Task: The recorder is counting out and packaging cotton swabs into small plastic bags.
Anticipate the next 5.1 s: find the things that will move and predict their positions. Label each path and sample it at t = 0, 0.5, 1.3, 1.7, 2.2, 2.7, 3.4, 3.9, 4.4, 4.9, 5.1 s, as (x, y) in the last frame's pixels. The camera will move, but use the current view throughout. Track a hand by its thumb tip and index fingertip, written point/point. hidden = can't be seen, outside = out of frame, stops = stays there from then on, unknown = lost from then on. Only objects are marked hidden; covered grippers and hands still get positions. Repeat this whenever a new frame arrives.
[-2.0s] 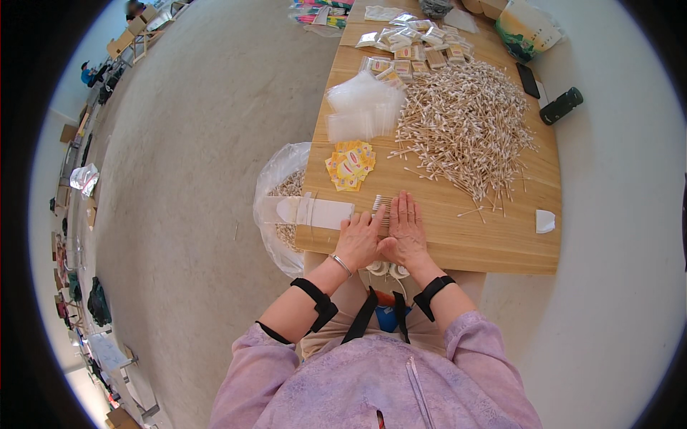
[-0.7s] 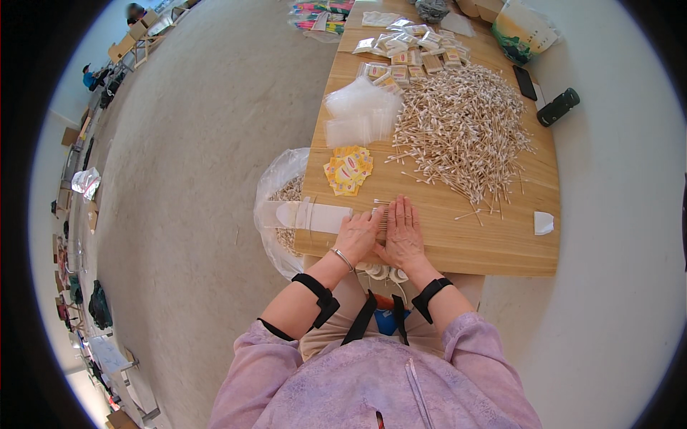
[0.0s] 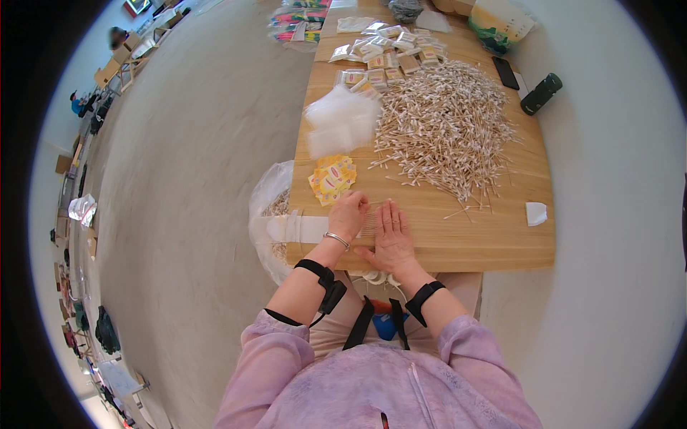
bunch of cotton swabs: (370, 222) (366, 230) (319, 230) (319, 232) (310, 231) (293, 230) (285, 232) (297, 231) (296, 230) (297, 229) hidden
yellow paper label: hidden hidden hidden hidden hidden hidden hidden (345, 184) (334, 196) (309, 226) (299, 229)
left hand: (366, 204)/(364, 200) (349, 215)/(353, 201) (297, 216)/(307, 205) (312, 222)/(311, 206) (290, 243)/(292, 215) (292, 244)/(291, 213) (284, 221)/(288, 223) stops
right hand: (359, 250)/(383, 208) (359, 251)/(378, 214) (314, 252)/(328, 217) (318, 256)/(327, 220) (307, 256)/(319, 219) (291, 255)/(303, 218) (282, 255)/(295, 216) (348, 178)/(359, 167) (335, 190)/(339, 190) (310, 222)/(310, 224) (303, 222)/(303, 222)

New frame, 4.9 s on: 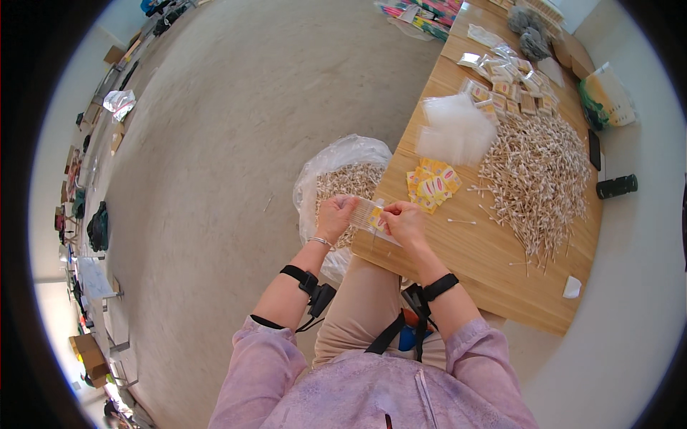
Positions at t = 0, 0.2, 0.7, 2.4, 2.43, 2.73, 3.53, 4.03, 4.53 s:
yellow paper label: (378, 217) (366, 216) stops
bunch of cotton swabs: hidden hidden hidden hidden hidden hidden (474, 223) (451, 232) (450, 239)
left hand: (357, 198)/(358, 203) (356, 198)/(357, 203) (356, 199)/(358, 205) (472, 199)/(474, 184) (473, 193)/(475, 178) (466, 194)/(467, 182) (451, 231)/(455, 229) (448, 244)/(451, 236) (452, 214)/(452, 202)
right hand: (382, 213)/(381, 215) (374, 210)/(374, 211) (380, 227)/(384, 225) (491, 243)/(504, 233) (491, 243)/(504, 233) (493, 242)/(505, 235) (487, 228)/(490, 226) (458, 232)/(459, 230) (459, 236)/(460, 234)

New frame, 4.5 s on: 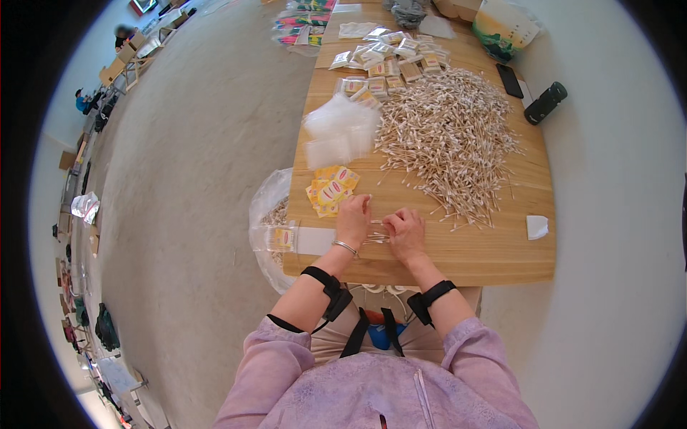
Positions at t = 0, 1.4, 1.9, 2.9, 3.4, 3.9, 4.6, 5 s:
bunch of cotton swabs: (378, 232) (370, 227) (369, 226) (367, 221) (367, 226) (371, 228) (361, 231) (364, 225)
left hand: (370, 207)/(366, 197) (365, 238)/(358, 212) (349, 230)/(351, 210) (347, 216)/(349, 203) (344, 218)/(347, 207) (339, 217)/(343, 207) stops
right hand: (386, 226)/(386, 223) (382, 227)/(389, 203) (357, 262)/(369, 223) (359, 239)/(374, 202) (362, 245)/(376, 207) (370, 233)/(384, 198) (360, 254)/(366, 219) (355, 253)/(368, 214)

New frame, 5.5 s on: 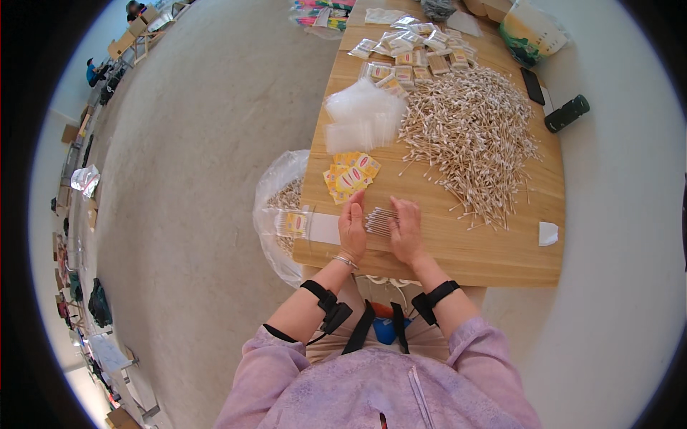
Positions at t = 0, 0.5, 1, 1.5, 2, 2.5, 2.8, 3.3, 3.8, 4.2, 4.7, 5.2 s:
right hand: (390, 221)/(393, 199) (400, 209)/(396, 195) (398, 212)/(403, 193) (371, 242)/(389, 210) (385, 216)/(397, 193) (361, 252)/(385, 212) (369, 253)/(387, 211) (368, 247)/(385, 209) stops

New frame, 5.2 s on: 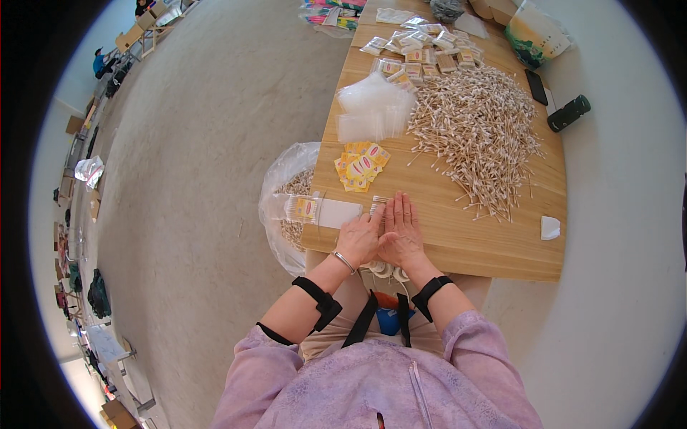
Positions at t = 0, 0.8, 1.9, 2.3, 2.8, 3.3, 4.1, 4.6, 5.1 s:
bunch of cotton swabs: (380, 210) (379, 216) (341, 215) (342, 215) (344, 215) (331, 214) (324, 214) (323, 212) (311, 209)
left hand: (392, 236)/(380, 203) (374, 228)/(377, 201) (325, 196)/(332, 185) (327, 196)/(334, 185) (329, 197)/(337, 186) (312, 202)/(310, 185) (296, 198)/(307, 194) (286, 196)/(300, 190) (283, 197)/(303, 189)
right hand: (378, 235)/(393, 199) (373, 244)/(391, 204) (334, 237)/(352, 204) (335, 235)/(355, 202) (336, 236)/(355, 204) (326, 235)/(346, 203) (309, 235)/(330, 201) (322, 211)/(346, 186) (313, 204)/(328, 181)

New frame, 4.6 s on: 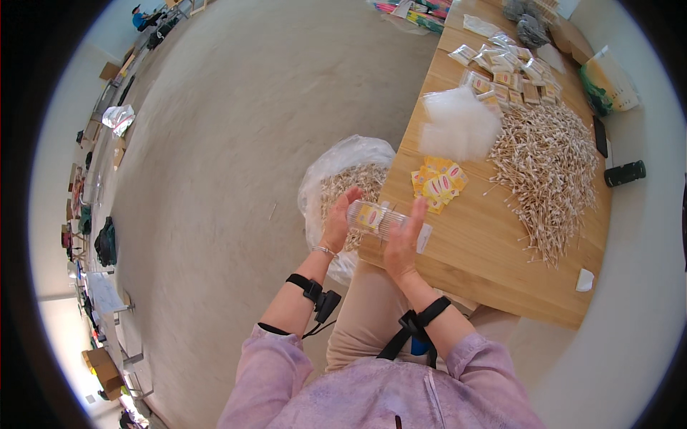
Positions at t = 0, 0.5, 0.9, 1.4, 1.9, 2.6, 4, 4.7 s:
bunch of cotton swabs: (389, 223) (374, 216) (369, 212) hidden hidden hidden hidden hidden
bunch of cotton swabs: hidden hidden hidden hidden (518, 234) (479, 232) (458, 248) (462, 248)
left hand: (347, 194)/(361, 189) (345, 197)/(365, 190) (356, 200)/(366, 191) (354, 199)/(350, 190) (450, 256)/(464, 236) (452, 241)/(461, 225) (442, 248)/(454, 243) (447, 248)/(466, 229)
right hand: (389, 223)/(417, 200) (381, 214)/(399, 190) (370, 213)/(387, 189) (455, 221)/(474, 201) (518, 234)/(531, 229) (501, 235)/(513, 220) (472, 234)/(478, 225) (478, 189)/(476, 184)

